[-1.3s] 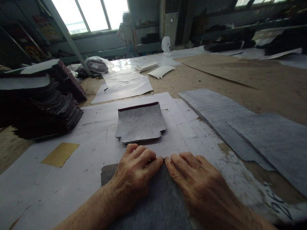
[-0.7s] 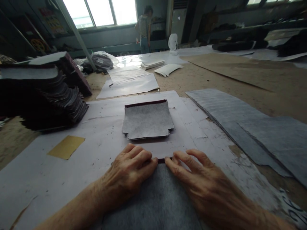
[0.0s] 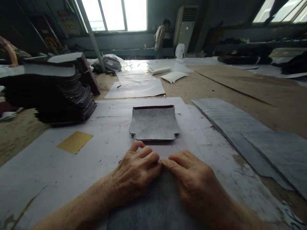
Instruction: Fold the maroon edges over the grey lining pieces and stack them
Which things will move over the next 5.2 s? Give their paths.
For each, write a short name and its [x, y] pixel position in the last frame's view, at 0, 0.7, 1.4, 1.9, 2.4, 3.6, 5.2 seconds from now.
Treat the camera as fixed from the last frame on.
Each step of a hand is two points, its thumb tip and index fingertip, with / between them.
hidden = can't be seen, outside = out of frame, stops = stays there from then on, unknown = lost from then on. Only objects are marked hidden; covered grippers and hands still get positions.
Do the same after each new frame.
grey lining piece with maroon edge: [156, 201] [149, 199] [146, 196] [148, 193] [149, 192] [148, 189] [130, 168]
left hand: [157, 166]/[162, 168] [134, 165]/[147, 164] [121, 165]/[133, 164] [122, 167]/[133, 166] [111, 165]/[125, 164] [111, 194]/[123, 181] [128, 189]/[124, 163]
right hand: [180, 165]/[166, 166] [169, 170]/[158, 167] [151, 168]/[141, 162] [138, 169]/[134, 173] [138, 168]/[128, 164] [142, 170]/[122, 163] unknown

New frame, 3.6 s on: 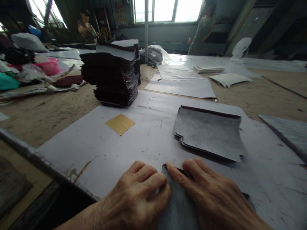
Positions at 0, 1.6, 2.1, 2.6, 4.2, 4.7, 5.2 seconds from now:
grey lining piece with maroon edge: [197, 211] [173, 172] [192, 212] [239, 218] [205, 135] stops
left hand: [162, 199]/[173, 189] [176, 200]/[175, 169] outside/[163, 225] [222, 180]/[211, 183] unknown

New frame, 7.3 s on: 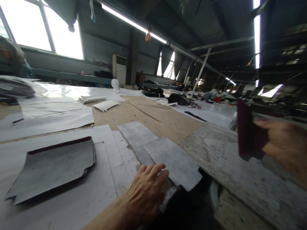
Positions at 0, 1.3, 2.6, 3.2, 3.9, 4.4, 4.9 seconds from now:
left hand: [163, 190]/[168, 177] [75, 206]/[97, 188] [108, 193]/[115, 188] [95, 195]/[105, 191] [79, 209]/[91, 202] [79, 208]/[92, 201] [57, 217]/[78, 202]

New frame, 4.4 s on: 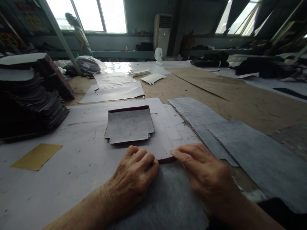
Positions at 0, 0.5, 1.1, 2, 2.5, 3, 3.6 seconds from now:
grey lining piece with maroon edge: [161, 198] [156, 200] [148, 197] [145, 197] [147, 190] [143, 191] [145, 193]
left hand: [154, 167]/[162, 165] [139, 167]/[153, 162] [136, 172]/[145, 168] [124, 174]/[132, 173] [112, 198]/[125, 186] [111, 204]/[123, 187] [113, 208]/[125, 187]
right hand: [188, 157]/[173, 153] [180, 169]/[162, 164] [160, 166]/[150, 162] [143, 172]/[136, 172] [138, 171]/[125, 170] [139, 171]/[120, 167] [140, 166]/[122, 163]

